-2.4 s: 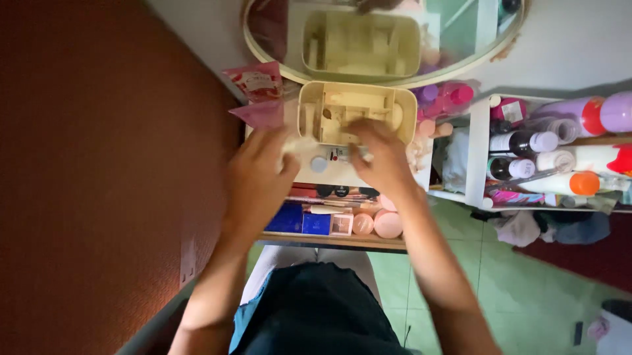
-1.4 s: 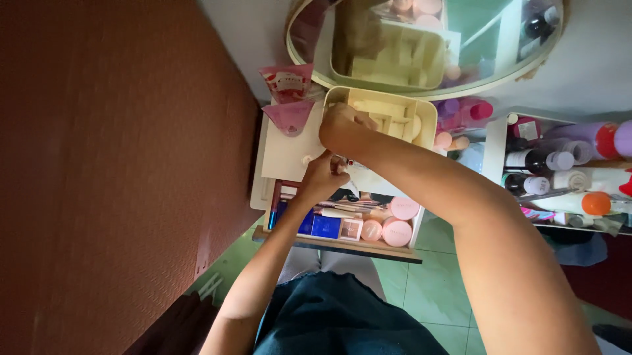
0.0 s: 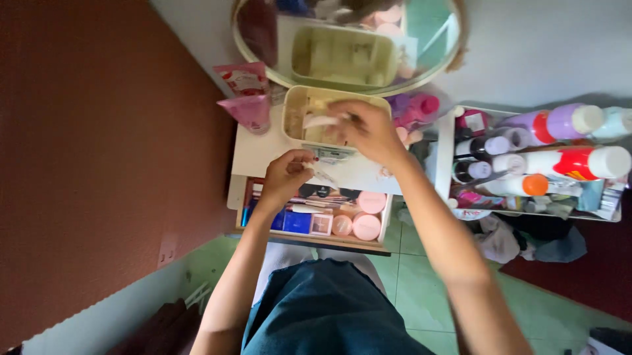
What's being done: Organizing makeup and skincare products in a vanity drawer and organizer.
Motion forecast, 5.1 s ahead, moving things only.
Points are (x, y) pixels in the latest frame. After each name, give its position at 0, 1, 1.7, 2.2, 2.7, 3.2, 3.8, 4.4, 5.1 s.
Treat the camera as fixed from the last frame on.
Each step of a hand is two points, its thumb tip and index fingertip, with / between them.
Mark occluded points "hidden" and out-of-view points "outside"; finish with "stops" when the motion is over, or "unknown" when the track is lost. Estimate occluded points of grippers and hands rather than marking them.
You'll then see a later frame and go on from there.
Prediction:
white cosmetic tube: (322, 120) (499, 212) (498, 206) (483, 206) stops
small white ointment tube with red print: (322, 177) (487, 207) (500, 216) hidden hidden hidden hidden hidden hidden
small white tube with green print: (333, 155) (333, 155) (333, 155) (333, 155) (330, 166) (498, 216) (480, 198) hidden hidden
left hand: (312, 173)/(312, 156) (489, 213)/(515, 189) (475, 228)/(514, 218) (329, 188)/(332, 179) (338, 188)/(340, 180) (420, 223)/(438, 210) (455, 218)/(481, 205) (375, 121)/(372, 105) (372, 119)/(367, 107)
right hand: (339, 121)/(333, 111) (519, 219)/(526, 211) (539, 215)/(550, 216) (344, 178)/(339, 161) (342, 179)/(340, 171) (500, 220)/(508, 212) (497, 206)/(495, 189) (435, 201)/(434, 192) (425, 212)/(424, 203)

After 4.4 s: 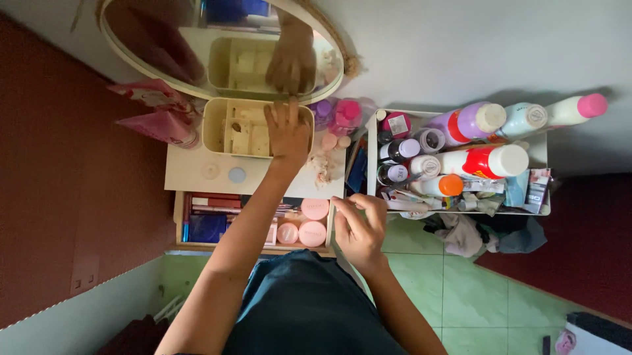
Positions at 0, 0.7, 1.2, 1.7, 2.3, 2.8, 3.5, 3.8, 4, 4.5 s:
white egg-shaped case: hidden hidden (318, 177) (342, 201) (338, 220) (370, 261) (363, 239) (362, 274) (356, 291) (355, 289)
left hand: (304, 127)/(299, 110) (301, 124)/(296, 113) (313, 196)/(318, 158) (335, 208)/(341, 187) (325, 226)/(347, 214) (348, 284)/(363, 254) (345, 232)/(350, 230) (345, 229)/(343, 230) (342, 230)/(339, 231) (345, 243)/(344, 242)
right hand: (344, 207)/(336, 198) (341, 217)/(336, 210) (336, 197)/(339, 174) (344, 216)/(355, 202) (349, 233)/(346, 207) (384, 255)/(372, 254) (380, 237)/(370, 233) (367, 261)/(368, 262) (355, 292)/(358, 283) (361, 283)/(364, 282)

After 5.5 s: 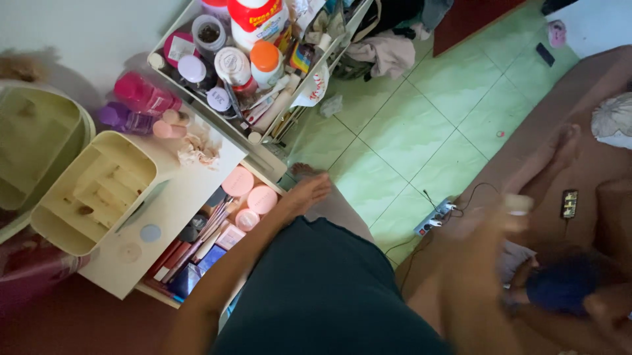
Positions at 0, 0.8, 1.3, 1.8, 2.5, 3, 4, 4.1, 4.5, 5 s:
small white cap: hidden hidden hidden hidden hidden hidden (115, 205) (139, 216) (135, 230) hidden
left hand: (324, 173)/(327, 176) (287, 179)/(289, 165) (210, 207)/(206, 197) (156, 224)/(142, 211) (197, 199)/(178, 179) (187, 189)/(164, 163) (176, 223)/(168, 208) (173, 234)/(165, 225) (161, 249)/(155, 239) (123, 215)/(105, 207)
right hand: (438, 172)/(432, 166) (300, 162)/(297, 159) (224, 183)/(215, 179) (179, 194)/(170, 190) (167, 156)/(161, 156) (182, 123)/(178, 122) (143, 196)/(130, 196) (162, 209)/(147, 206) (155, 222)/(144, 221) (170, 147)/(159, 143)

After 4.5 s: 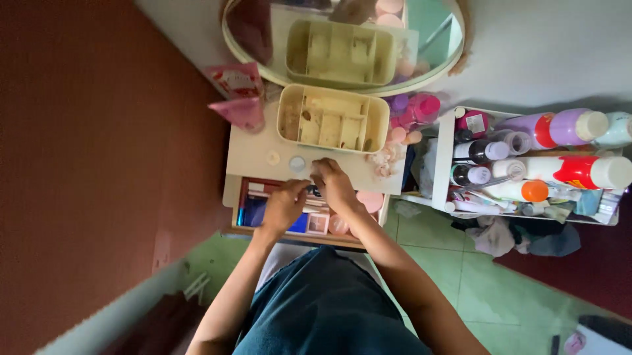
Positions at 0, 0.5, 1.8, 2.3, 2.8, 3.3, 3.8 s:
small clear jar: hidden hidden hidden (357, 168) (359, 172) (346, 170) (331, 167)
left hand: (303, 191)/(307, 182) (339, 159)/(341, 146) (342, 152)/(344, 146) (343, 176)/(345, 163) (334, 170)/(332, 168) (346, 177)/(350, 168) (324, 166)/(324, 169)
right hand: (317, 173)/(315, 165) (393, 155)/(386, 144) (375, 141)/(373, 135) (360, 173)/(357, 160) (352, 168)/(360, 165) (375, 128)/(382, 111) (345, 109)/(345, 108)

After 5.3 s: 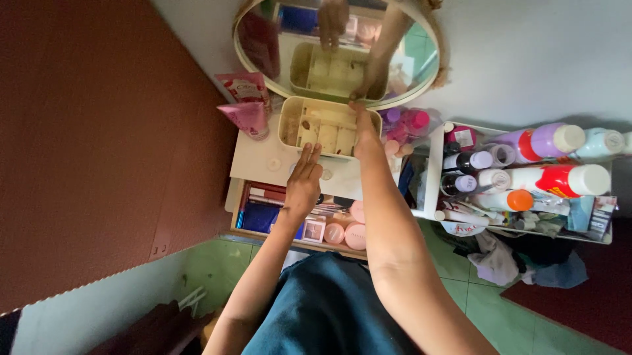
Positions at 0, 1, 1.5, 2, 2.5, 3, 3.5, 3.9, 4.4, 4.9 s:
small white cap: (314, 166) (314, 166) (314, 166) (314, 166) (314, 166) (314, 166) (314, 166) (324, 172) (339, 182) hidden
small translucent stick: hidden hidden hidden (391, 166) (354, 181) (351, 178) (351, 178) (353, 185) (391, 206) (533, 226)
left hand: (312, 173)/(316, 172) (314, 172)/(317, 174) (313, 172)/(318, 173) (316, 176)/(322, 170) (306, 205)/(311, 198) (314, 203)/(315, 196) (311, 192)/(312, 185) (318, 174)/(317, 158) (342, 187)/(338, 174) (465, 225)/(485, 212)
right hand: (351, 101)/(345, 107) (345, 105)/(345, 114) (349, 136)/(355, 126) (391, 172)/(393, 168) (360, 184)/(357, 178) (379, 177)/(383, 178) (354, 184)/(352, 176) (349, 187)/(351, 184) (391, 212)/(397, 208) (539, 233)/(549, 230)

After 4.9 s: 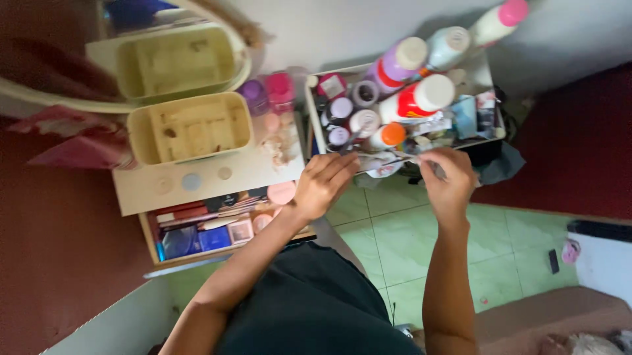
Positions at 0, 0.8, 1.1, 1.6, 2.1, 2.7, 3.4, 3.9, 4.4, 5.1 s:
small clear jar: (224, 173) (224, 173) (224, 173) (226, 180) (179, 192) (176, 211) (174, 218) (213, 217) (287, 203) hidden
small round pale blue jar: (192, 181) (192, 181) (192, 181) (192, 181) (190, 184) (188, 186) (175, 193) (224, 207) (308, 196) (402, 170)
small round cream lid: (163, 184) (163, 184) (163, 184) (163, 184) (170, 198) (177, 211) (175, 216) hidden hidden hidden
left hand: (349, 182)/(357, 164) (221, 198)/(219, 191) (192, 192)/(177, 179) (165, 199)/(134, 180) (180, 206)/(158, 183) (182, 222)/(152, 197) (179, 227)/(148, 205) (226, 220)/(209, 173) (305, 213)/(292, 175) (359, 220)/(369, 192)
right hand: (421, 161)/(425, 156) (383, 167)/(384, 170) (235, 189)/(229, 180) (222, 186)/(228, 177) (180, 193)/(177, 185) (197, 193)/(183, 175) (179, 205)/(158, 188) (234, 215)/(212, 204) (311, 196)/(324, 201) (392, 175)/(415, 163)

